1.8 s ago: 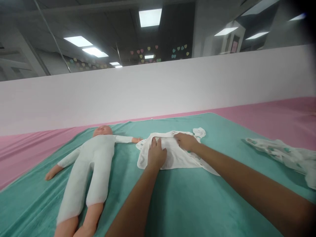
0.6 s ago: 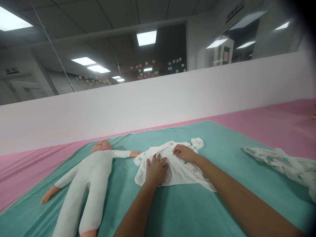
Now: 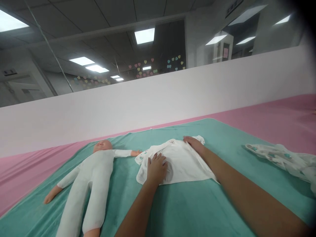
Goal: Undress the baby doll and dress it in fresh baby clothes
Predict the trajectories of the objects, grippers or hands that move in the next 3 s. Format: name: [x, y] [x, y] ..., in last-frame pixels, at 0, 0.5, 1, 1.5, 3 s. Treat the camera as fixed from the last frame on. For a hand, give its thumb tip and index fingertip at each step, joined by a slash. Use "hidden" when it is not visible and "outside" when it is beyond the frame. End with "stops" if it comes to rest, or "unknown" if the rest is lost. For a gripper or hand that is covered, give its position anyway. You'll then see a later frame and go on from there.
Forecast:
right hand: [184, 139]/[183, 145] [192, 144]/[191, 142] [216, 148]/[207, 144] [188, 166]/[182, 156] [195, 159]/[191, 153]

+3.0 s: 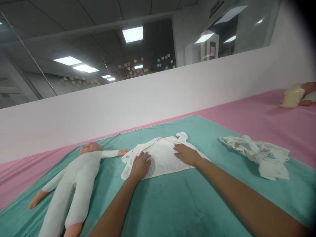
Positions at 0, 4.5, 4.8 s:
baby doll: [80, 174] [167, 151] [167, 152]
white printed baby shirt: [162, 157] [152, 162] [148, 164]
left hand: [150, 160]/[151, 156] [130, 158]/[131, 158] [130, 159]/[133, 160]
right hand: [175, 153]/[173, 149] [171, 140]/[169, 143] [175, 140]/[175, 144]

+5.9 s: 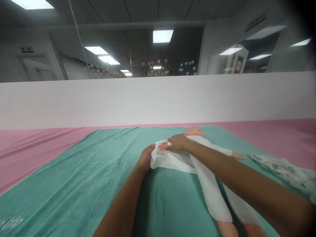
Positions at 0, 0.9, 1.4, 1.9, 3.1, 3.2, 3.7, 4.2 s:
baby doll: [204, 156] [203, 158] [203, 155] hidden hidden hidden [194, 161] [194, 161]
white printed baby shirt: [175, 160] [181, 160] [183, 158] [180, 158] [178, 152] [180, 152] [186, 157] [180, 158]
left hand: [158, 145]/[161, 148] [180, 157]/[181, 155] [177, 152]/[178, 154] [174, 148]/[173, 149] [181, 132]/[180, 134] [183, 131]/[182, 134] [184, 136]/[183, 141] [172, 143]/[172, 146]
right hand: [166, 148]/[170, 146] [191, 143]/[191, 137] [214, 145]/[211, 151] unknown

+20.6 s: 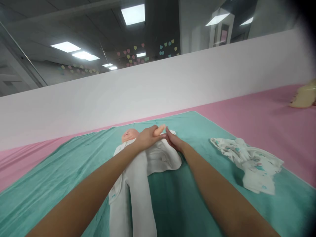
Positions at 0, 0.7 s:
left hand: [164, 136]/[158, 137] [163, 144]/[159, 143]
right hand: [163, 132]/[159, 139] [173, 130]/[168, 133]

